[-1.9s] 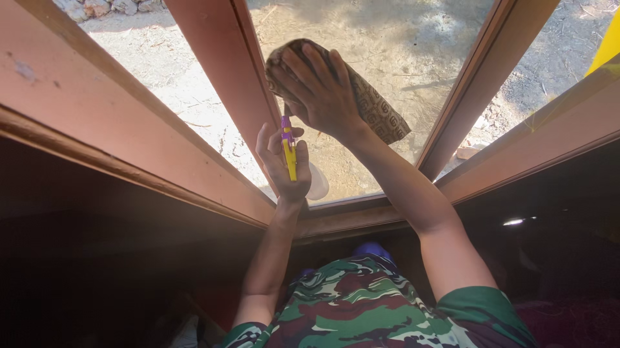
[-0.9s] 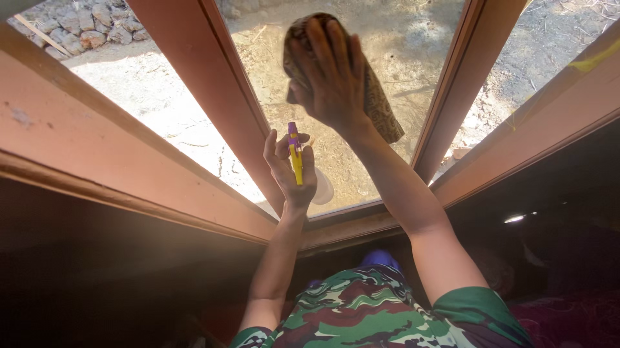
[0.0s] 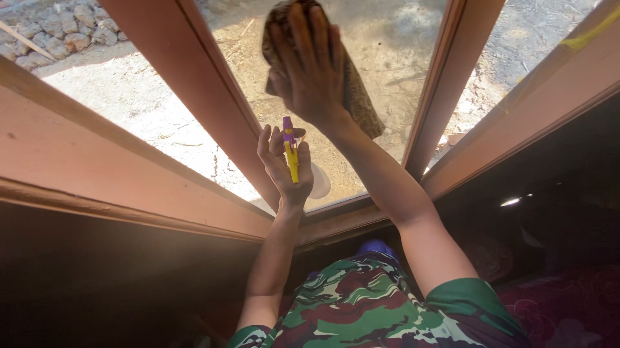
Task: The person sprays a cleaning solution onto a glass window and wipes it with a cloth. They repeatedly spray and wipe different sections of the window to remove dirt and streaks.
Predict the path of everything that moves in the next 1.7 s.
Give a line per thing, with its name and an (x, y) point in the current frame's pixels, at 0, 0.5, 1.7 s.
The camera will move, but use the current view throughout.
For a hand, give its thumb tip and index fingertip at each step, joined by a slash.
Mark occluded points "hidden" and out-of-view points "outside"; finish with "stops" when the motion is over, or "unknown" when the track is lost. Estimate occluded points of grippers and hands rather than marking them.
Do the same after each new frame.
brown patterned cloth: (320, 66) (414, 39) (375, 34)
right hand: (280, 66)/(284, 27) (381, 4)/outside (326, 9)/outside

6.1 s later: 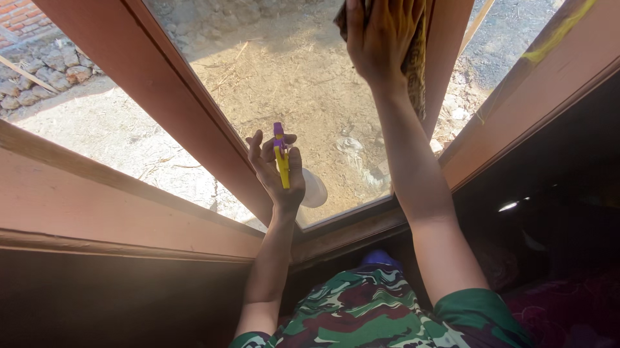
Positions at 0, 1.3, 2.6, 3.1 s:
spray bottle with yellow and purple trigger: (290, 169) (340, 151) (292, 165) (292, 162)
brown patterned cloth: (399, 39) (384, 105) (332, 90) (376, 38)
left hand: (295, 150)/(263, 132) (352, 127)/(314, 105) (300, 142)/(261, 130) (298, 139)/(262, 125)
right hand: (356, 11)/outside (355, 108)/(373, 75) (289, 95)/(285, 68) (332, 22)/outside

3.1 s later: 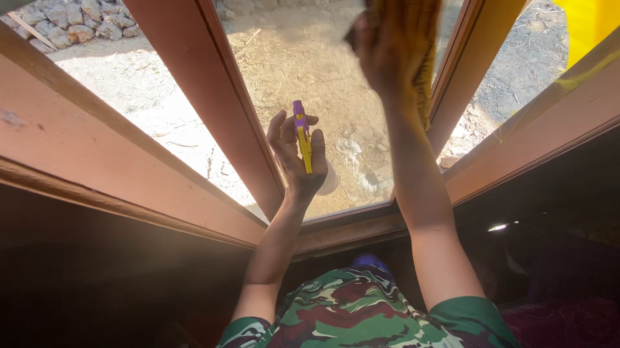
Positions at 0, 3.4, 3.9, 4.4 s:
spray bottle with yellow and purple trigger: (309, 154) (308, 152) (303, 152) (289, 163)
brown patterned cloth: (405, 43) hidden (339, 31) hidden
left hand: (317, 132)/(285, 113) (313, 122)/(283, 103) (308, 127)/(277, 107) (293, 138)/(262, 121)

